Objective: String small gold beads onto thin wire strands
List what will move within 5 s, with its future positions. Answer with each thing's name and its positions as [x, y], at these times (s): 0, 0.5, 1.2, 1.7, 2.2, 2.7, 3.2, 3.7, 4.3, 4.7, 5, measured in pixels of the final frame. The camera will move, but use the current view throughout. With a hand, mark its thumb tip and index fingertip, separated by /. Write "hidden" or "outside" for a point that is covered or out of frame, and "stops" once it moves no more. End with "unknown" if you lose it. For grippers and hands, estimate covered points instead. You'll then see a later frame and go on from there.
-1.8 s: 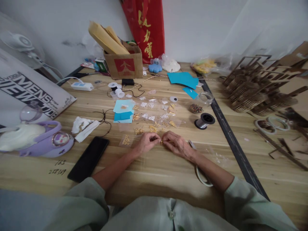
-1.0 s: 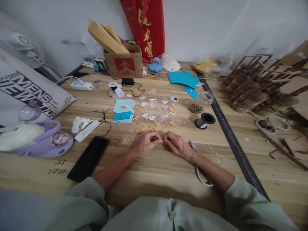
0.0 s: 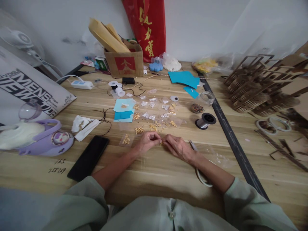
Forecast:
left hand: [163, 142]/[160, 142] [162, 143]/[162, 145] [163, 143]/[162, 144] [162, 142]/[162, 144] [162, 143]/[162, 145] [163, 145]/[165, 146] [163, 144]/[164, 145] [162, 145]/[166, 146] [162, 146]/[165, 147] [161, 141]/[161, 142] [161, 140]/[161, 142]

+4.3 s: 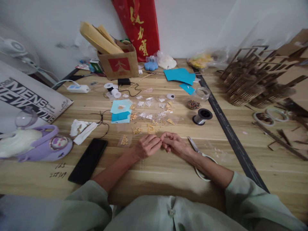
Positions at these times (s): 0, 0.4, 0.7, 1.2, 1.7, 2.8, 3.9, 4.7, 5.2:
left hand: [159, 144]/[162, 145] [158, 139]/[158, 141] [158, 138]/[158, 140] [160, 139]/[159, 141] [160, 138]/[159, 140] [161, 140]/[161, 141] [160, 138]/[158, 138] stops

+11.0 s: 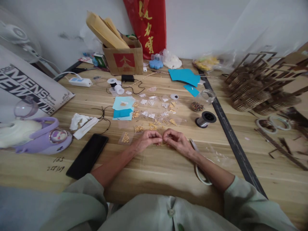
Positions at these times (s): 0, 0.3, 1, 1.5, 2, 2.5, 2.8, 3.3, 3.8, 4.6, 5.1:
left hand: [163, 141]/[162, 141] [162, 140]/[162, 137] [162, 141]/[160, 141] [160, 136]/[158, 138] [162, 134]/[160, 137] [163, 139]/[162, 137] [164, 141]/[162, 139] [163, 139]/[160, 140] [164, 137]/[156, 141] [161, 137]/[159, 136] [164, 140]/[162, 137]
right hand: [164, 139]/[165, 140] [165, 136]/[167, 139] [166, 135]/[167, 137] [166, 135]/[167, 138] [164, 139]/[164, 141] [166, 140]/[163, 141] [165, 142]/[162, 142] [163, 143]/[162, 144] [163, 145]/[159, 145] [165, 142]/[162, 142] [164, 141]/[163, 142]

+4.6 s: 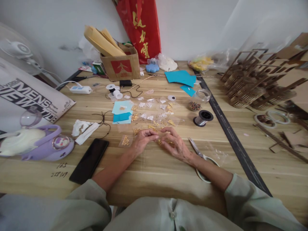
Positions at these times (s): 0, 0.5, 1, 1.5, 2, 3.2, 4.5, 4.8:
left hand: [159, 138]/[158, 137] [162, 140]/[161, 138] [162, 142]/[159, 131] [162, 141]/[160, 130] [162, 141]/[160, 130] [161, 143]/[160, 144] [162, 140]/[159, 141] [158, 136]/[156, 137]
right hand: [163, 143]/[160, 142] [163, 141]/[161, 143] [162, 144]/[160, 145] [162, 145]/[159, 144] [161, 146]/[158, 145] [162, 145]/[160, 146] [165, 135]/[164, 135] [176, 125]/[174, 120]

